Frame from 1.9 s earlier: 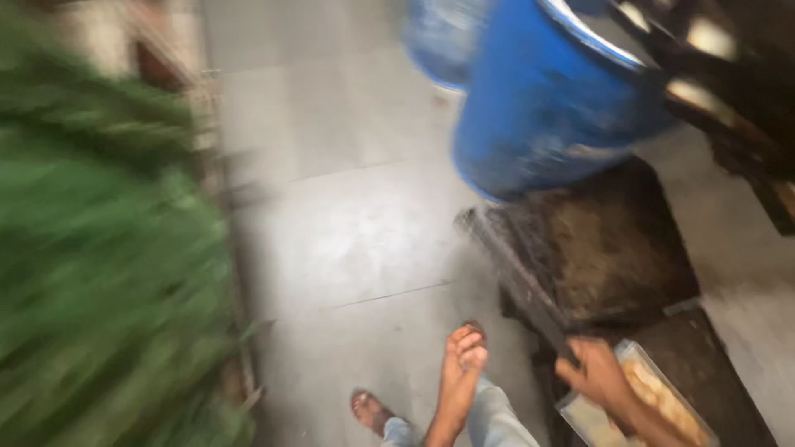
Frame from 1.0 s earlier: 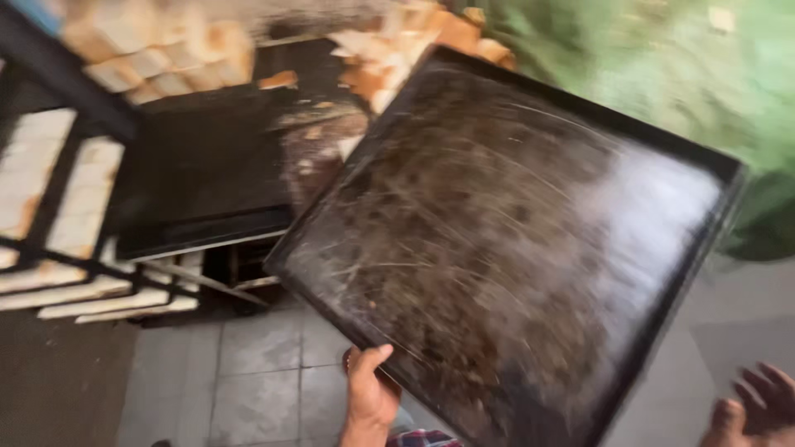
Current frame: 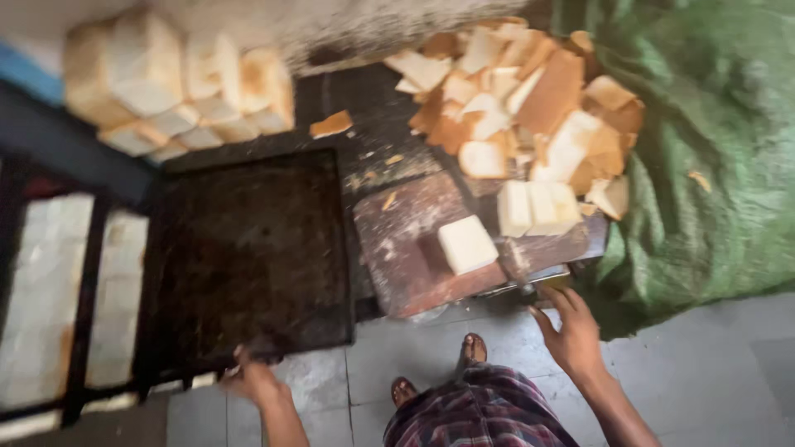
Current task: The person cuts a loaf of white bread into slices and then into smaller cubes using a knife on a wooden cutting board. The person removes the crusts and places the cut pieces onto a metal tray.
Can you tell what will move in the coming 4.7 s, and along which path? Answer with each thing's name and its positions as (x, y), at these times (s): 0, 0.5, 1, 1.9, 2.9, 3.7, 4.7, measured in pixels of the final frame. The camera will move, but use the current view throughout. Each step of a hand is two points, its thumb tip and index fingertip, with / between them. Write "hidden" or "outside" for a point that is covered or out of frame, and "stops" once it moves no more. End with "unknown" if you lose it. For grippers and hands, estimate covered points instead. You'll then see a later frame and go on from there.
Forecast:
long bread knife: (487, 233) (477, 226) (492, 213) (480, 257) (484, 254) (602, 305) (471, 253)
crustless bread block, cut into cubes: (467, 245) (462, 247) (464, 240) (457, 234) (456, 232) (469, 251) (455, 236)
left hand: (243, 344)/(229, 362) (472, 275)/(439, 214) (472, 278)/(441, 223) (459, 259)/(460, 242) (492, 227)/(483, 231) (473, 258)/(502, 234) (448, 228)/(437, 222)
right hand: (531, 310)/(540, 286) (512, 283)/(516, 255) (511, 290)/(520, 288) (519, 356)/(512, 286) (505, 302)/(490, 254) (614, 408)/(628, 369) (495, 307)/(484, 258)

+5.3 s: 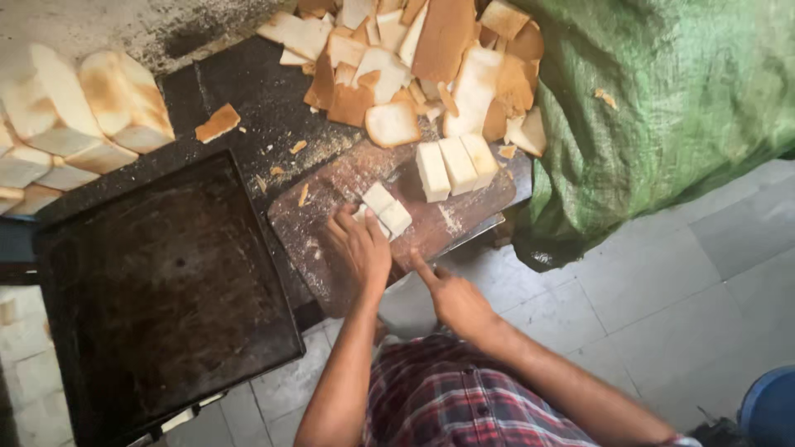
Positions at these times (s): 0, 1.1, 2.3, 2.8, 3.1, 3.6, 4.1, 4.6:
long bread knife: (397, 245) (439, 272) (518, 271) (482, 245) (479, 242) (467, 238) (472, 239) (481, 230)
crustless bread block, cut into cubes: (381, 212) (382, 211) (390, 221) (390, 221) (390, 221) (390, 221) (392, 224) (331, 224)
bunch of white bread cubes: hidden hidden (282, 241) (275, 322) (278, 336) (274, 335) (281, 345) (281, 345)
left hand: (371, 208)/(346, 199) (407, 190)/(384, 165) (291, 235)/(263, 223) (296, 320)/(262, 312) (268, 319)/(264, 307) (292, 319)/(278, 314) (418, 257)/(396, 208) (355, 235)/(319, 216)
right hand: (443, 293)/(417, 245) (507, 349)/(479, 304) (546, 345)/(548, 312) (525, 315)/(522, 283) (525, 312)/(522, 280) (515, 316)/(511, 280) (512, 310)/(511, 274) (511, 308)/(513, 272)

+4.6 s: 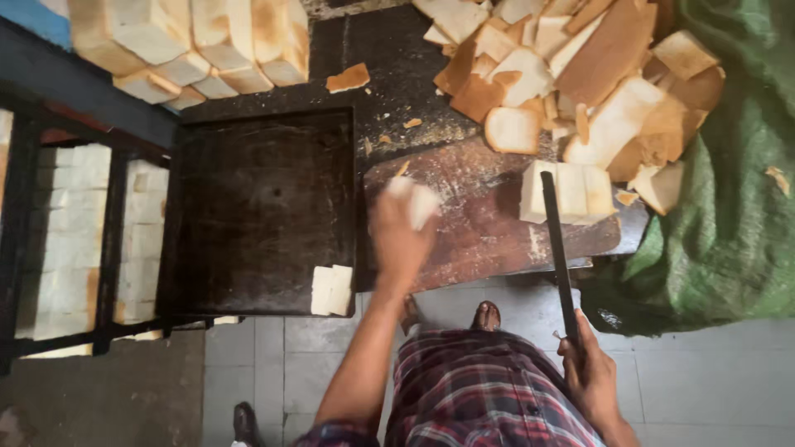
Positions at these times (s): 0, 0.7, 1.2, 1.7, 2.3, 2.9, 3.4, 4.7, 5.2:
long bread knife: (559, 257) (541, 245) (536, 249) (648, 251) (636, 264) (543, 225) (513, 209) (491, 254) (496, 243)
crustless bread block, cut into cubes: (414, 201) (334, 244) (338, 251) (328, 250) stops
pair of thick bread slices, cut into cubes: (554, 192) (554, 192) (554, 192) (580, 193) (500, 199) (496, 202) stops
left hand: (433, 218)/(408, 189) (338, 228)/(325, 208) (349, 241)/(340, 216) (587, 243)/(596, 160) (504, 229)/(497, 164) (494, 228)/(487, 171) (498, 231)/(478, 168) (530, 210)/(526, 203) (527, 203)/(519, 204)
right hand: (563, 345)/(579, 311) (550, 331)/(562, 295) (547, 332)/(560, 297) (610, 342)/(640, 314) (604, 348)/(633, 318) (545, 314)/(564, 280) (525, 290)/(536, 247) (511, 296)/(520, 237) (521, 290)/(518, 232)

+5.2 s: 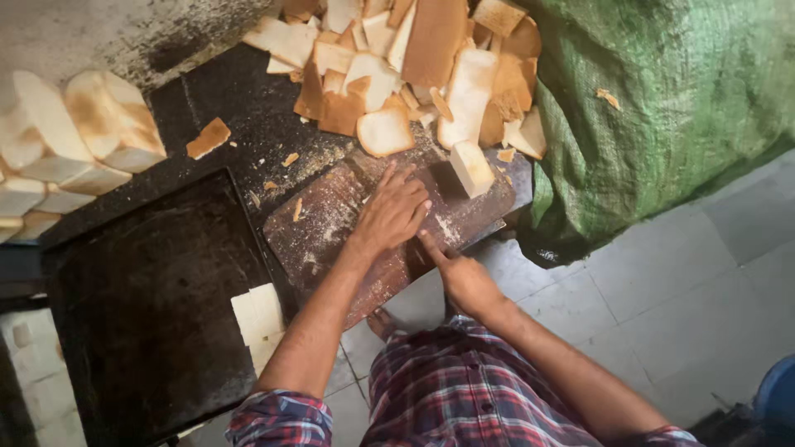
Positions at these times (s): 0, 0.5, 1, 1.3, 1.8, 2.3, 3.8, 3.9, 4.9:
long bread knife: (416, 248) (569, 325) (513, 241) (449, 208) (407, 227) (405, 233) (420, 253) (423, 259) (522, 288)
pair of thick bread slices, cut into cubes: (400, 204) (416, 224) (416, 227) (419, 218) (401, 210) (398, 211) (401, 208) (401, 209) (407, 223)
left hand: (429, 202)/(423, 203) (438, 266)/(452, 196) (431, 252)/(415, 195) (438, 241)/(400, 187) (389, 217)/(376, 206) (387, 216)/(374, 206) (425, 204)/(409, 170) (426, 203)/(410, 169) (393, 201)/(373, 171)
right hand: (454, 283)/(430, 232) (597, 398)/(595, 356) (542, 338)/(552, 300) (485, 303)/(489, 259) (454, 304)/(435, 251) (446, 294)/(426, 243) (448, 299)/(434, 251) (453, 308)/(441, 263) (546, 373)/(552, 340)

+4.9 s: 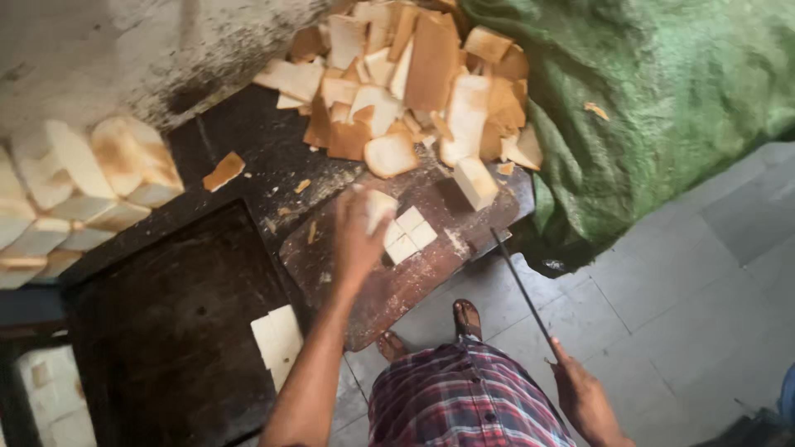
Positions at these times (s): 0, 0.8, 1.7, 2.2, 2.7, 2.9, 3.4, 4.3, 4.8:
long bread knife: (523, 291) (530, 280) (518, 282) (525, 276) (522, 268) (517, 269) (509, 263) (406, 253) (594, 225)
pair of thick bread slices, cut into cubes: (409, 235) (409, 235) (409, 235) (411, 235) (330, 220) (243, 234) (255, 249) (260, 256) (250, 255)
bunch of white bread cubes: (378, 209) (261, 283) (258, 306) (266, 298) stops
left hand: (390, 216)/(369, 190) (276, 273)/(244, 271) (306, 279)/(265, 261) (429, 255)/(417, 221) (348, 229)/(319, 215) (257, 232)/(226, 224) (268, 241)/(240, 240) (280, 253)/(248, 236) (502, 217)/(465, 152)
right hand: (556, 373)/(558, 339) (552, 357)/(554, 325) (547, 359)/(547, 326) (549, 356)/(551, 322) (544, 347)/(546, 313) (544, 350)/(542, 313) (530, 345)/(533, 308) (457, 317)/(447, 291) (567, 323)/(587, 292)

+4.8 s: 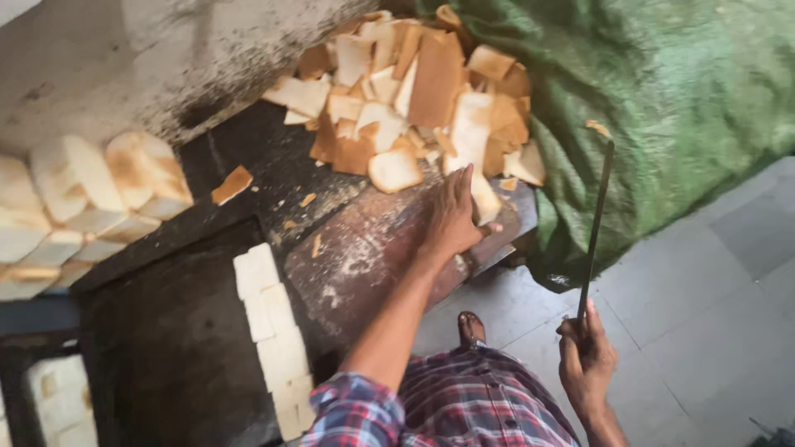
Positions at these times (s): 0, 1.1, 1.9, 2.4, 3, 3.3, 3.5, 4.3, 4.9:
long bread knife: (595, 236) (474, 240) (437, 267) (432, 268) (547, 287) (595, 295) (535, 277) (425, 256) (436, 275)
thick crustless bread slice: (482, 196) (427, 237) (416, 234) (414, 236) (416, 236) (427, 239) (430, 227) (415, 235) (414, 236)
left hand: (504, 228)/(467, 164) (428, 269)/(414, 219) (403, 233)/(371, 221) (430, 227)/(395, 201) (466, 241)/(449, 192) (419, 266)/(449, 214) (456, 247)/(422, 204) (405, 236)/(389, 232) (416, 233)/(382, 212)
right hand: (570, 334)/(590, 302) (512, 312)/(510, 273) (489, 338)/(470, 292) (446, 313)/(441, 265) (588, 406)/(565, 369) (611, 387)/(618, 349) (565, 362)/(565, 323) (469, 315)/(454, 273) (453, 307)/(445, 262)

